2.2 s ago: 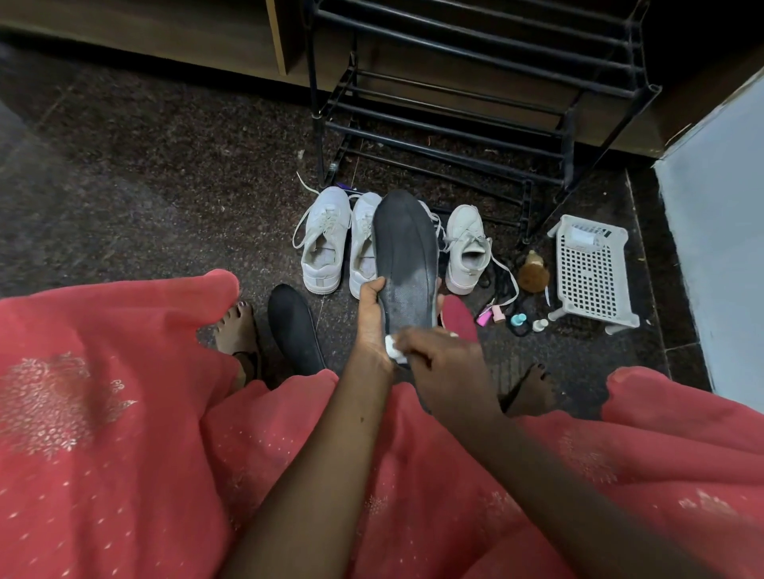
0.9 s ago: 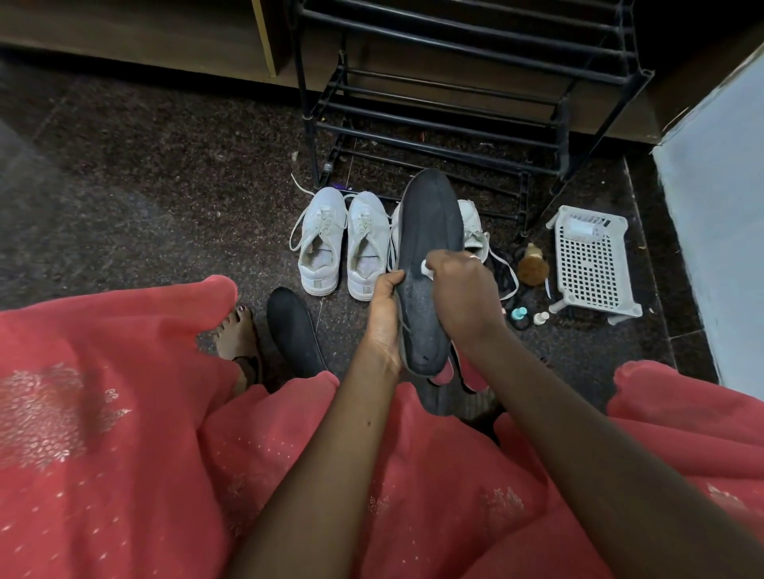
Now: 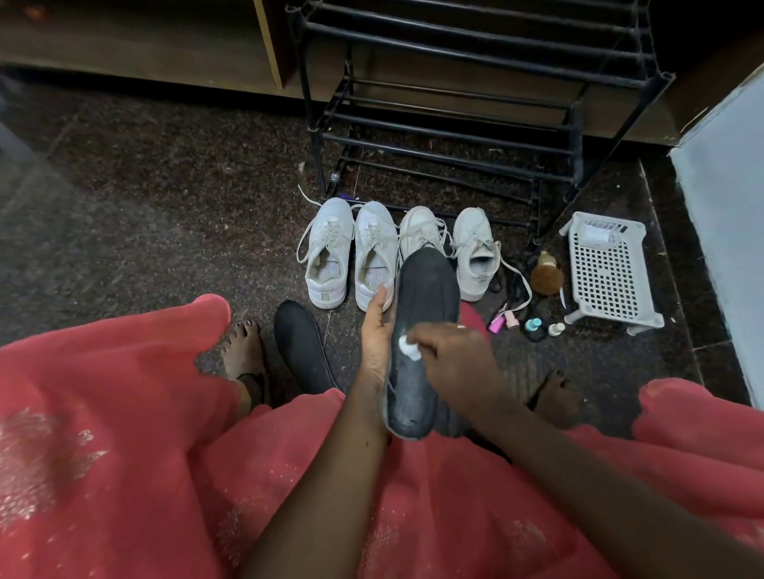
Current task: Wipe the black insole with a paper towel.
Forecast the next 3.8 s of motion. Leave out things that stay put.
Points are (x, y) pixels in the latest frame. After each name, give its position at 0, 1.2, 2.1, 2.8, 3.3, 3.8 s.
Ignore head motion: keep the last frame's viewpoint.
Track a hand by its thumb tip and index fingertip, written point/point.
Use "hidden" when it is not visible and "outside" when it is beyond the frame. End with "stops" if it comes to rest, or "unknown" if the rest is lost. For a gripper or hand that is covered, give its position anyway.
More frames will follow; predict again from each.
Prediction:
black insole: (421, 340) (402, 332) (410, 341) (401, 320) (379, 296) (363, 292)
white paper towel: (409, 347) (382, 313) (421, 248) (440, 255) (412, 311) (381, 376)
left hand: (409, 286)/(431, 296) (368, 289)/(420, 307) (426, 293)/(449, 304) (381, 288)/(423, 301) (347, 276)/(388, 285) (337, 277)/(387, 283)
right hand: (426, 344)/(410, 343) (400, 306)/(385, 310) (439, 253)/(422, 257) (461, 257)/(439, 238) (422, 301)/(407, 298) (393, 364)/(368, 359)

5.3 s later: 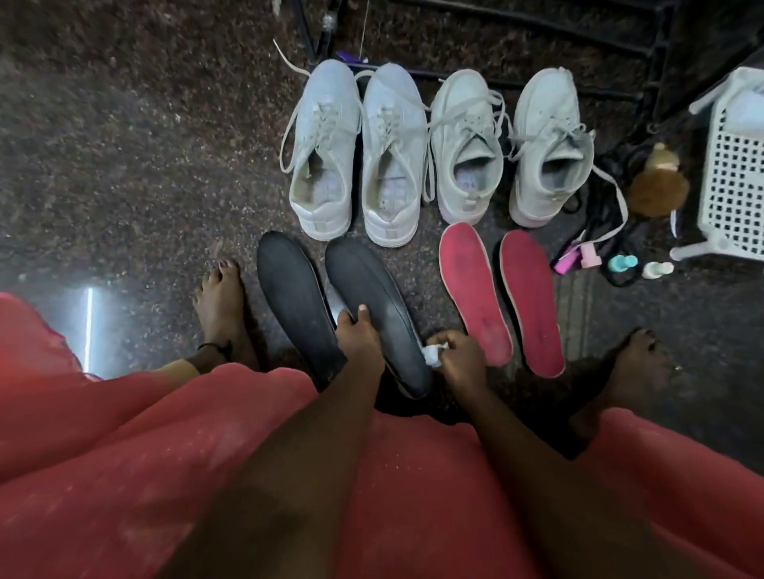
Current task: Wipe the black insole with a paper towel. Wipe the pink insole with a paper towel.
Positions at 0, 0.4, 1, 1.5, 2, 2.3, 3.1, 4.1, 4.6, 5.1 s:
black insole: (382, 310) (355, 300) stops
white paper towel: (433, 355) (462, 335) (501, 317) (535, 309) (474, 460) (461, 391) (479, 295) (448, 330) (413, 389) (431, 330)
pink insole: (474, 293) (474, 293) (492, 296) (545, 314) outside outside outside outside outside outside
left hand: (361, 308)/(365, 322) (364, 312)/(341, 291) (480, 273)/(470, 285) (503, 223)/(553, 225) (413, 288)/(571, 320) (458, 313)/(565, 340) (527, 407)/(555, 358) (453, 412)/(497, 369) (375, 293)/(481, 342) (446, 324)/(522, 337)
right hand: (422, 359)/(425, 350) (463, 341)/(451, 326) (491, 319)/(492, 310) (530, 310)/(520, 296) (518, 460)/(453, 422) (480, 387)/(451, 372) (497, 290)/(472, 255) (479, 330)/(447, 325) (420, 375)/(396, 314) (437, 317)/(417, 249)

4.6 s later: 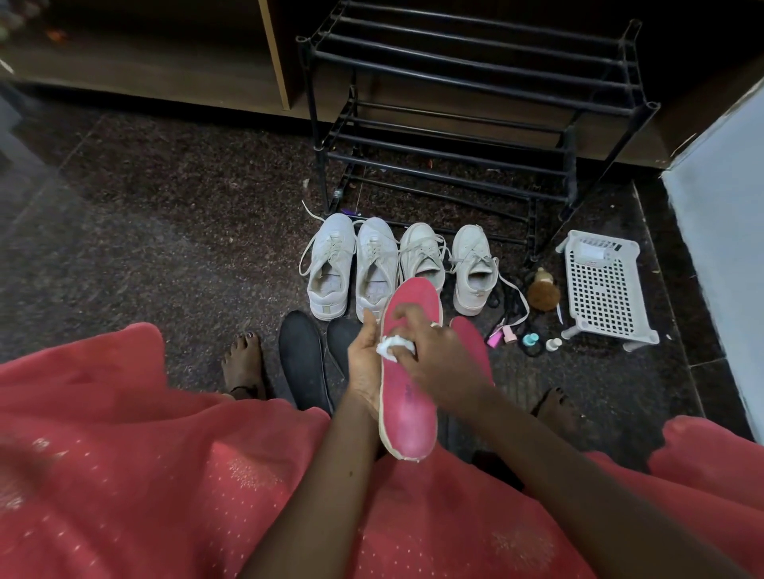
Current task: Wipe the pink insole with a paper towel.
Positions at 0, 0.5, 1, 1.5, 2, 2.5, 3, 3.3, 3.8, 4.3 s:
white paper towel: (394, 346) (401, 320) (389, 345) (428, 314) (419, 315) (415, 299) (394, 293) (377, 352) (406, 269) (429, 260)
pink insole: (409, 368) (410, 366) (401, 362) (403, 367) (396, 357) (397, 344) (403, 351) (391, 355) (409, 358) (411, 352)
left hand: (377, 306)/(421, 318) (407, 313)/(438, 319) (386, 314)/(425, 326) (386, 320)/(421, 329) (370, 321)/(403, 327) (367, 315)/(403, 319) (379, 314)/(416, 319) (346, 307)/(403, 327) (393, 301)/(428, 307) (394, 296)/(433, 311)
right hand: (397, 338)/(386, 312) (403, 312)/(395, 285) (399, 342)/(385, 342) (442, 309)/(425, 298) (430, 312)/(419, 313) (424, 295)/(411, 292) (406, 293)/(396, 293) (384, 351)/(368, 344) (418, 272)/(410, 250) (440, 261)/(431, 243)

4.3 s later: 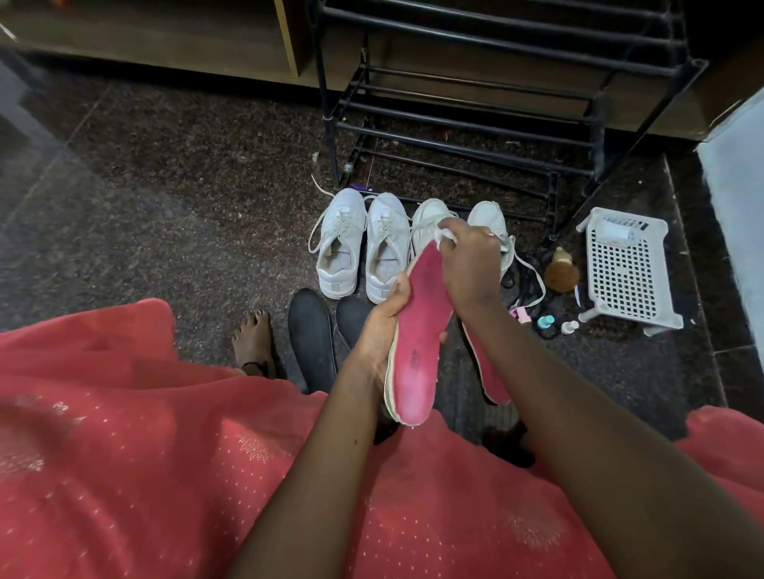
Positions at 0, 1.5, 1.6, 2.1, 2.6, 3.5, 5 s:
white paper towel: (443, 236) (384, 297) (376, 326) (382, 307) (378, 335) (415, 316) (399, 314)
pink insole: (421, 332) (389, 277) (375, 282) (380, 268) (375, 271) (393, 277) (414, 270)
left hand: (405, 274)/(446, 290) (372, 272)/(413, 276) (361, 276)/(409, 283) (371, 260)/(414, 284) (363, 272)/(409, 284) (380, 281)/(403, 284) (362, 261)/(424, 269)
right hand: (454, 238)/(446, 219) (386, 291)/(383, 275) (378, 320)/(367, 309) (377, 301)/(367, 292) (386, 330)/(359, 322) (422, 310)/(407, 302) (399, 313)/(388, 306)

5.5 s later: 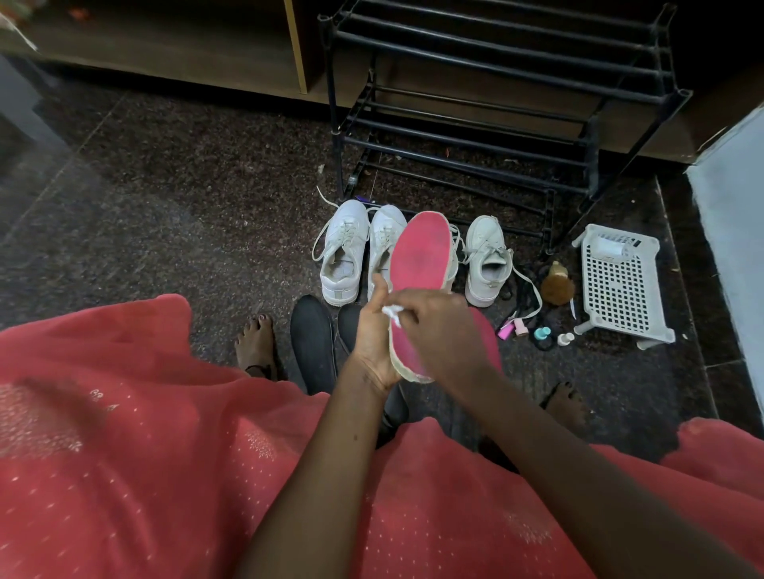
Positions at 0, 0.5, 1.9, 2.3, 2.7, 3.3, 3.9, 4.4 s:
white paper towel: (393, 314) (399, 331) (427, 290) (412, 341) (408, 292) (400, 303) (410, 280) (430, 349)
pink insole: (418, 290) (416, 316) (417, 323) (383, 309) (390, 312) (414, 317) (426, 328) (408, 329)
left hand: (385, 276)/(435, 290) (384, 285)/(430, 306) (393, 295)/(413, 293) (364, 289)/(378, 287) (370, 288)/(392, 286) (393, 290)/(432, 301) (394, 277)/(445, 294) (400, 303)/(417, 318)
right hand: (402, 301)/(379, 303) (397, 317)/(392, 320) (444, 284)/(430, 287) (426, 339)/(418, 340) (418, 283)/(402, 282) (413, 290)/(389, 288) (413, 274)/(408, 277) (442, 342)/(424, 336)

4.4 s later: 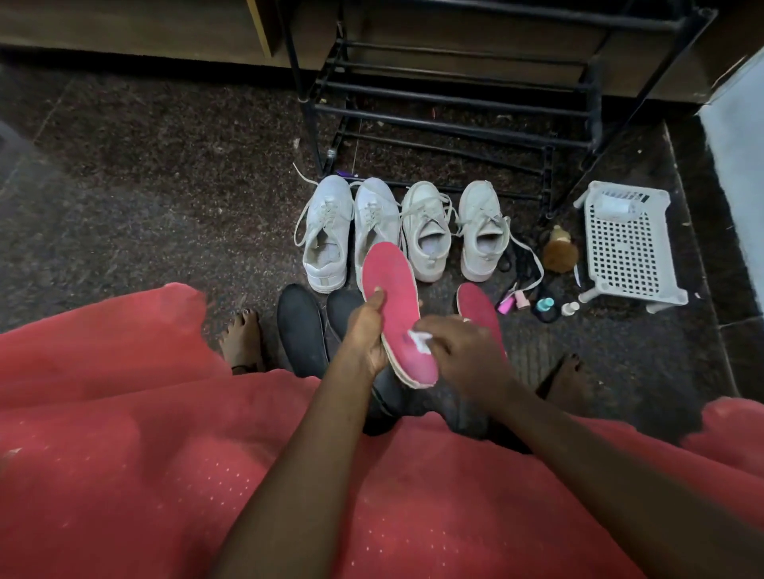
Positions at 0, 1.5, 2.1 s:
white paper towel: (420, 341) (494, 340) (496, 291)
pink insole: (399, 315) (417, 337) (417, 337)
pink insole: (481, 322) (485, 324) (486, 287)
left hand: (386, 290)/(407, 304) (472, 331)/(460, 331) (474, 269)/(484, 284)
right hand: (433, 333)/(414, 326) (490, 343)/(481, 347) (488, 294)/(487, 279)

